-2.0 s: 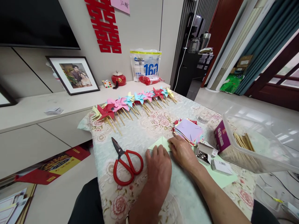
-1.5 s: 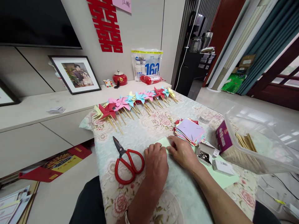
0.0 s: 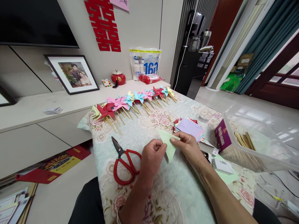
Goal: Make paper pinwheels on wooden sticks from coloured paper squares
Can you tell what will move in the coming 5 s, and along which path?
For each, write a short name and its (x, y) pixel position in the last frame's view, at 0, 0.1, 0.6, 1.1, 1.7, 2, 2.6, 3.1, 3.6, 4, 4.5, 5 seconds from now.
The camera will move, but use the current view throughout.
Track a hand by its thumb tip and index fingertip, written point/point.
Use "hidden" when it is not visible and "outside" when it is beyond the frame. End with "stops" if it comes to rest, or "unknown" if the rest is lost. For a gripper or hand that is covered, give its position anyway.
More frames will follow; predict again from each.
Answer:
light green paper square: (169, 143) (169, 143) (167, 140) (165, 136) (167, 139) (165, 141) (162, 147) (162, 150) (163, 149) (163, 148) (161, 147) (165, 137)
left hand: (166, 144)/(165, 147) (166, 144)/(165, 147) (165, 142)/(164, 143) (164, 141)/(163, 143) (165, 143)/(161, 138) (164, 143)/(161, 138) (156, 145)/(155, 137) (159, 152)/(159, 151) (157, 152)/(159, 151) (159, 153)/(159, 150) (158, 153)/(159, 149) (167, 147)/(162, 143)
right hand: (170, 139)/(170, 140) (170, 139)/(170, 140) (170, 138)/(170, 141) (169, 139)/(170, 142) (169, 140)/(173, 143) (167, 143)/(172, 147) (166, 145)/(164, 136) (165, 147)/(162, 140) (164, 153)/(162, 139) (166, 152)/(162, 139) (166, 150)/(163, 140) (166, 142)/(166, 133)

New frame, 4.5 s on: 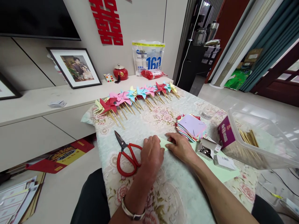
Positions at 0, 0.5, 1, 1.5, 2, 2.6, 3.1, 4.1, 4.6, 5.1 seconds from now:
light green paper square: (164, 142) (168, 132) (165, 132) (180, 139) (170, 134) (149, 127) (159, 131) (151, 132) (148, 134) (157, 137)
red-handled scissors: (127, 152) (127, 152) (127, 152) (127, 152) (143, 145) (166, 132) (179, 128) (181, 154) hidden hidden
left hand: (160, 148)/(161, 144) (169, 142)/(165, 138) (163, 135)/(161, 135) (177, 140)/(173, 139) (165, 135)/(164, 131) (146, 127)/(141, 124) (159, 130)/(154, 127) (148, 127)/(147, 128) (145, 128)/(144, 131) (154, 132)/(153, 132)
right hand: (168, 145)/(165, 135) (168, 137)/(169, 129) (164, 141)/(165, 133) (127, 161)/(130, 159) (151, 158)/(148, 155) (157, 147)/(160, 137) (167, 134)/(173, 132) (187, 165)/(166, 160) unknown

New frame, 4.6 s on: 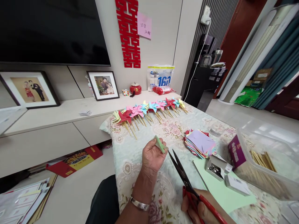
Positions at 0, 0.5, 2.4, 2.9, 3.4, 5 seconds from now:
light green paper square: (160, 144) (168, 149) (164, 145) stops
left hand: (157, 139)/(156, 142) (165, 143)/(164, 143) (161, 140)/(160, 141) stops

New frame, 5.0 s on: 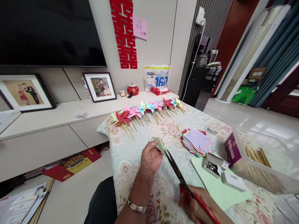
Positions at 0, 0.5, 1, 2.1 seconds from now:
light green paper square: (160, 145) (160, 145) (165, 148) (169, 146)
red-handled scissors: hidden (186, 188) (187, 186) (196, 178)
left hand: (158, 141)/(156, 142) (158, 142)/(155, 143) (165, 144)/(161, 144) (168, 141)/(164, 143)

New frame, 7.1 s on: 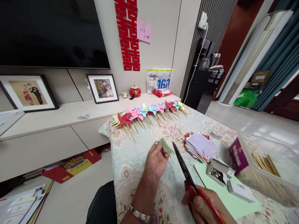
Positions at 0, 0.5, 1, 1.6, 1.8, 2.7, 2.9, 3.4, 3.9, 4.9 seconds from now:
light green paper square: (166, 146) (167, 160) (169, 157) (180, 154) (182, 153) (181, 154) (177, 154) (178, 151) (181, 160) (183, 159)
red-handled scissors: hidden (169, 178) (141, 159) stops
left hand: (163, 142)/(159, 143) (162, 151)/(160, 152) (165, 148)/(163, 149) (178, 150)/(173, 150) (181, 151)/(177, 146) (181, 155)/(180, 147) (178, 154)/(175, 148) (179, 152)/(172, 146) (181, 154)/(177, 157) (180, 154)/(176, 157)

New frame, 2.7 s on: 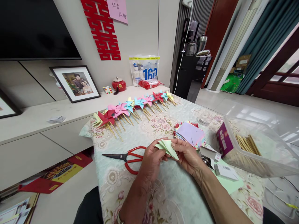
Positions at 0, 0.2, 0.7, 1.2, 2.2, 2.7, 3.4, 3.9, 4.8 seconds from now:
light green paper square: (168, 148) (165, 148) (167, 145) (169, 154) (171, 153) (170, 155) (177, 149) (171, 148) (170, 146)
left hand: (169, 150)/(168, 140) (166, 148)/(163, 142) (166, 146)/(160, 140) (169, 148)/(166, 151) (168, 148)/(164, 151) (169, 150)/(164, 152) (175, 152)/(171, 143) (171, 149)/(172, 147) (172, 150)/(172, 146)
right hand: (170, 145)/(166, 143) (169, 143)/(164, 144) (166, 148)/(166, 136) (167, 148)/(167, 144) (172, 145)/(169, 140) (173, 149)/(172, 146) (175, 146)/(173, 131) (173, 145)/(172, 133) (174, 143)/(176, 130)

